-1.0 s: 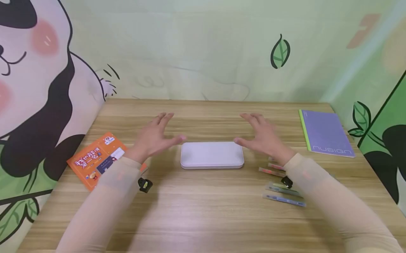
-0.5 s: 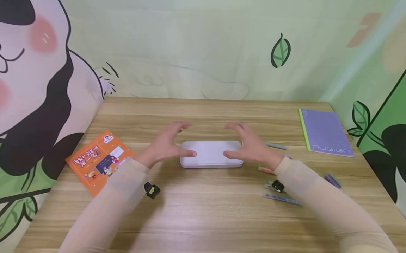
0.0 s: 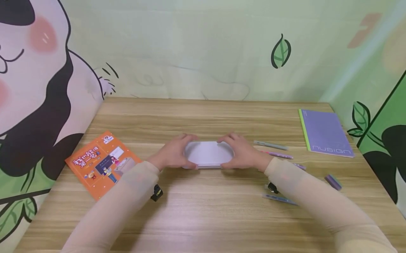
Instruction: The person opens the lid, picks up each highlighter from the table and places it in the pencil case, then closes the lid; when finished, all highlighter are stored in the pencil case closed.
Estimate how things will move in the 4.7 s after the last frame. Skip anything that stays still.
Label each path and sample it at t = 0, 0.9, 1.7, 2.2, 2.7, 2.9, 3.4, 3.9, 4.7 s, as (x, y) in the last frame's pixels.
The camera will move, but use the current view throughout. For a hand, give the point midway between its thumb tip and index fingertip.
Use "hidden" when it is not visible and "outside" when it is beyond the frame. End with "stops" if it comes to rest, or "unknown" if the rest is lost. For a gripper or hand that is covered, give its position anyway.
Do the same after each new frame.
white pencil case: (210, 155) (210, 154) (211, 153) (212, 150) (213, 145) stops
left hand: (197, 151) (194, 152) (192, 150) (190, 149) (188, 145) stops
right hand: (215, 151) (217, 153) (220, 148) (226, 135) (229, 123) (229, 122) (231, 124) (242, 129) (261, 142)

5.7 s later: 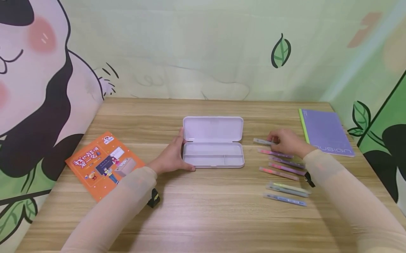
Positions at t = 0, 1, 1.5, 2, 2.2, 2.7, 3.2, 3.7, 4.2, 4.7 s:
gray-green highlighter: (270, 143) (251, 145) (227, 148) (209, 150) (205, 153) (206, 148) stops
right hand: (263, 144) (244, 142) (226, 145) (208, 147) (204, 147) (214, 142) (231, 140) (248, 141) (258, 146) (260, 150)

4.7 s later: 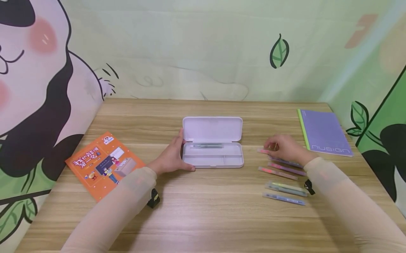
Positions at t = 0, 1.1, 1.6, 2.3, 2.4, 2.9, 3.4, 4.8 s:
pink highlighter: (273, 153) (263, 144) (245, 143) (211, 149) (208, 149) (206, 152) stops
right hand: (259, 150) (251, 143) (234, 142) (203, 147) (201, 148) (201, 147) (213, 147) (266, 153)

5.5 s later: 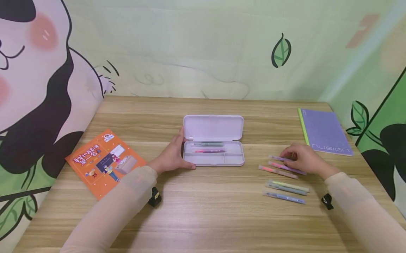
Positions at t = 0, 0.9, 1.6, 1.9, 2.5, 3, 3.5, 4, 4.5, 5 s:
purple highlighter: (285, 160) (268, 147) (240, 142) (223, 143) (209, 147) stops
right hand: (274, 158) (258, 146) (231, 141) (217, 143) (206, 144) (214, 142) (230, 142) (248, 147) (263, 157) (272, 163)

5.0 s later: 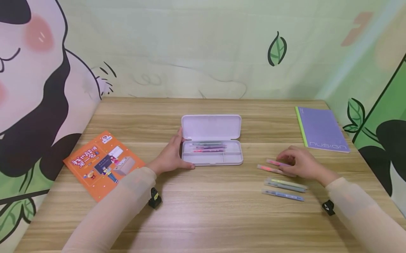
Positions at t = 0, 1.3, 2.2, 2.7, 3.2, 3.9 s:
pink highlighter: (284, 165) (266, 152) (228, 140) (210, 145) stops
right hand: (270, 161) (254, 150) (220, 139) (205, 144) (207, 142) (226, 141)

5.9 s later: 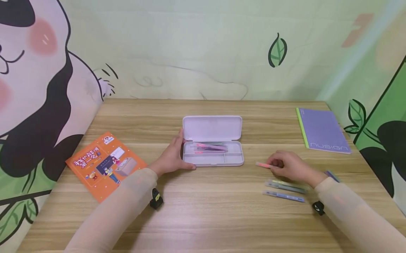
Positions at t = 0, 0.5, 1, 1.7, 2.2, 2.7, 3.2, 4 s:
orange highlighter: (273, 167) (261, 157) (245, 148) (214, 145) (208, 149) stops
right hand: (261, 164) (251, 155) (235, 147) (209, 145) (203, 145) (212, 145) (228, 146) (251, 159)

